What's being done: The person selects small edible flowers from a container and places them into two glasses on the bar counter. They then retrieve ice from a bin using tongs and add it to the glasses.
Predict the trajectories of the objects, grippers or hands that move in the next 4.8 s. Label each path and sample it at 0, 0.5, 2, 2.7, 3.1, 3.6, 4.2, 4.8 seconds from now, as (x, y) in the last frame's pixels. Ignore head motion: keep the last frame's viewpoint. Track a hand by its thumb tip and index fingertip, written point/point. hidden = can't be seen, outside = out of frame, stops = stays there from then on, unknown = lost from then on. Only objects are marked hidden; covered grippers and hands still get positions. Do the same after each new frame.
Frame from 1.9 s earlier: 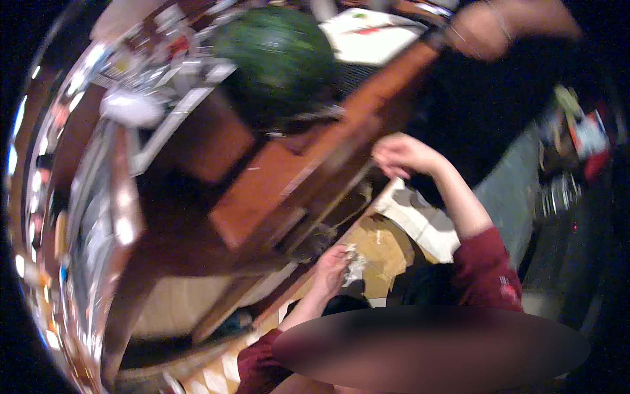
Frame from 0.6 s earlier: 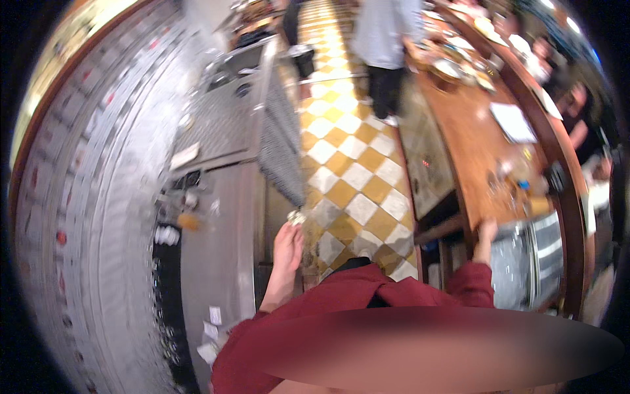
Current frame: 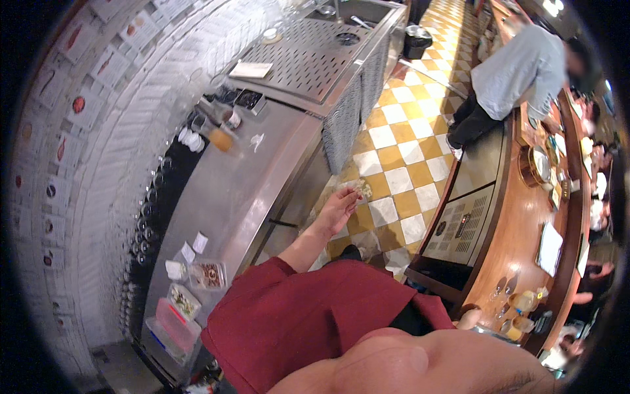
sprig of small white flowers: (362, 189) (343, 193) (525, 288) (518, 290) stops
tiny wooden clothespin: hidden hidden (508, 328) (530, 301) (530, 298) hidden hidden hidden
left hand: (354, 194)/(355, 191) (337, 199)/(337, 196) (528, 281)/(530, 284) (522, 285)/(522, 287) stops
right hand: (477, 307)/(475, 309) (443, 257)/(443, 257) (505, 329)/(508, 332) (529, 306)/(530, 304) stops

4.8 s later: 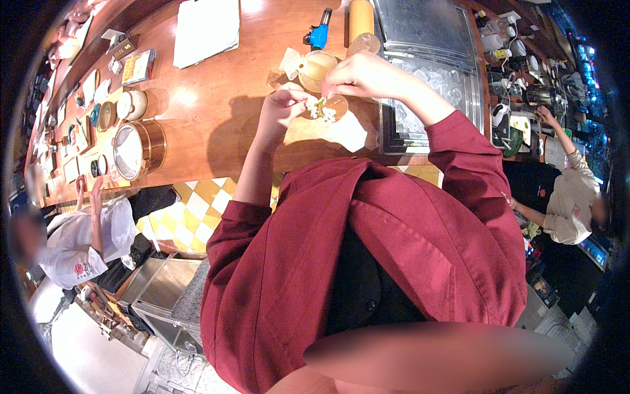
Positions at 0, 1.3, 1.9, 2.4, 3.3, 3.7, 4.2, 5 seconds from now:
sprig of small white flowers: (320, 109) (303, 98) (315, 98) (317, 97) stops
right hand: (334, 95)/(329, 93) (356, 85)/(351, 82) (338, 83)/(332, 83) (334, 86)/(329, 84) (331, 88)/(324, 83) (331, 90)/(322, 85) (330, 90)/(323, 85) (334, 96)/(325, 89)

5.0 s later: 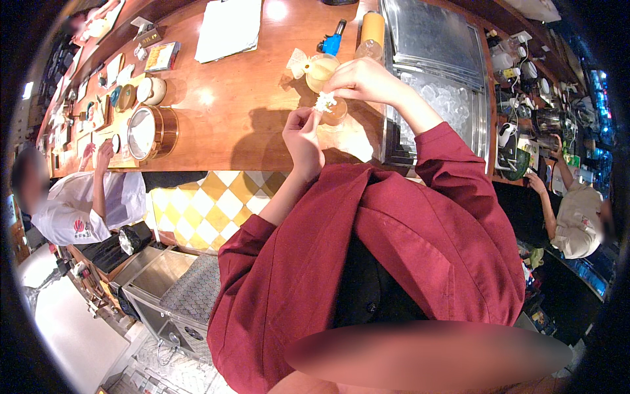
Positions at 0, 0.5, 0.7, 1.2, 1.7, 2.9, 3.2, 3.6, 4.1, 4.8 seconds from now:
left hand: (314, 111)/(315, 110) (316, 112)/(316, 112) (314, 112)/(315, 109) (315, 112)/(314, 110) (317, 114)/(314, 110) (319, 110)/(317, 103) (320, 105)/(318, 98) (318, 104)/(318, 98) (318, 111)/(320, 103) (316, 109)/(319, 104)

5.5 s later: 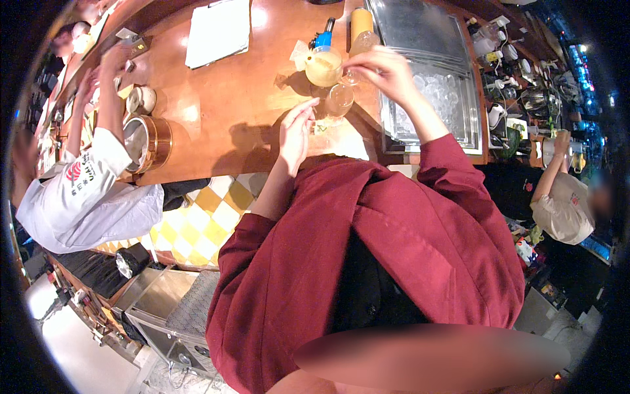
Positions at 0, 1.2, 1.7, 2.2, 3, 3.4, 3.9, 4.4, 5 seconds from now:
sprig of small white flowers: (319, 128) (318, 120) (316, 120) (289, 123) (316, 98) (321, 98) (323, 101) stops
tiny wooden clothespin: (348, 72) hidden (380, 149) hidden hidden hidden (356, 116) (343, 108) (338, 110)
left hand: (306, 109)/(312, 100) (285, 121)/(283, 118) (316, 123)/(313, 127) (292, 127)/(289, 118) (312, 103)/(317, 97) stops
right hand: (356, 71)/(350, 65) (370, 152)/(370, 149) (383, 154)/(383, 152) (370, 144)/(373, 137) (366, 144)/(367, 140) (380, 132)/(383, 129) (362, 120)/(358, 113) (349, 114)/(347, 112) (342, 118)/(343, 115)

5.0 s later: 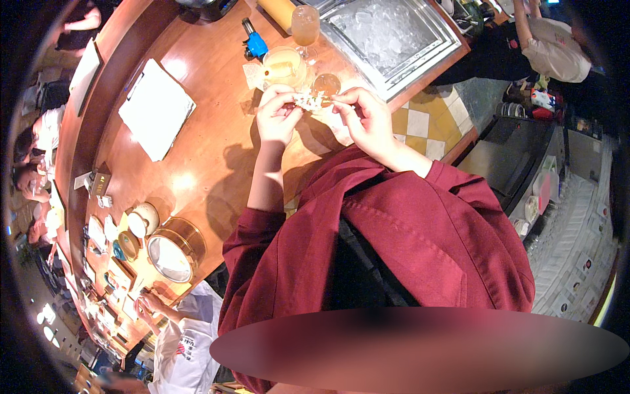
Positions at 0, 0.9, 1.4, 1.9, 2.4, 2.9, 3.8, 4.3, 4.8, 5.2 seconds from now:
sprig of small white flowers: (309, 99) (302, 102) (295, 109) (300, 106) (305, 107) (308, 108) (305, 108) (306, 108) (308, 110) (317, 103)
tiny wooden clothespin: (329, 101) (307, 69) (306, 83) (307, 93) (306, 93) hidden hidden hidden hidden hidden
left hand: (298, 110)/(299, 97) (292, 112)/(292, 102) (304, 111)/(302, 120) (307, 108)/(306, 114) (310, 111)/(313, 116) (319, 109)/(322, 109) (317, 117)/(322, 120) (316, 116)/(320, 114) (319, 115)/(322, 114) (331, 111)/(321, 111)
right hand: (339, 106)/(338, 103) (315, 59)/(315, 61) (306, 77)/(304, 74) (306, 86)/(304, 82) (308, 90)/(304, 86) (309, 91)/(307, 87) (310, 90)/(306, 88) (315, 92)/(302, 95) (312, 93)/(308, 89) (316, 89)/(313, 86)

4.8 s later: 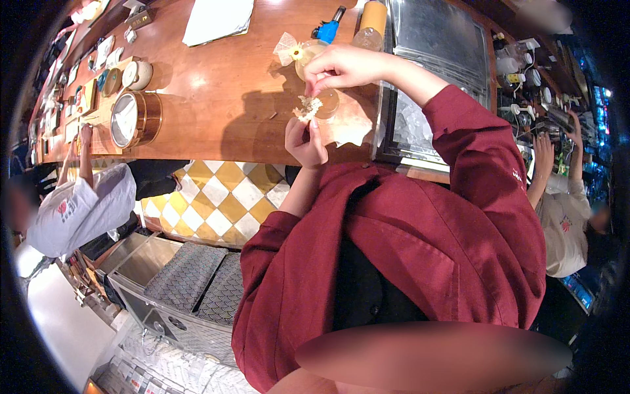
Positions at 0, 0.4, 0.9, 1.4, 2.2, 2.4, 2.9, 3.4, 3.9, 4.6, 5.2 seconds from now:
sprig of small white flowers: (308, 108) (318, 109) (319, 104) (318, 104) (316, 104) (318, 103) (322, 103) (327, 101) (323, 104) stops
left hand: (312, 120)/(314, 121) (322, 124)/(314, 117) (324, 126)/(321, 118) (322, 122)/(317, 113) (319, 114)/(317, 110) (320, 113)/(317, 111) (325, 115)/(318, 111) (326, 113)/(318, 106) (328, 111)/(322, 111) (323, 114)/(315, 109) (317, 116)/(311, 108)
right hand: (315, 96)/(317, 91) (322, 97)/(323, 93) (323, 94)/(323, 90) (323, 93)/(324, 89) (321, 96)/(326, 87) (321, 96)/(326, 87) (325, 92)/(328, 87) (329, 92)/(325, 89) (332, 94)/(322, 90) (327, 93)/(323, 91) (325, 97)/(321, 96)

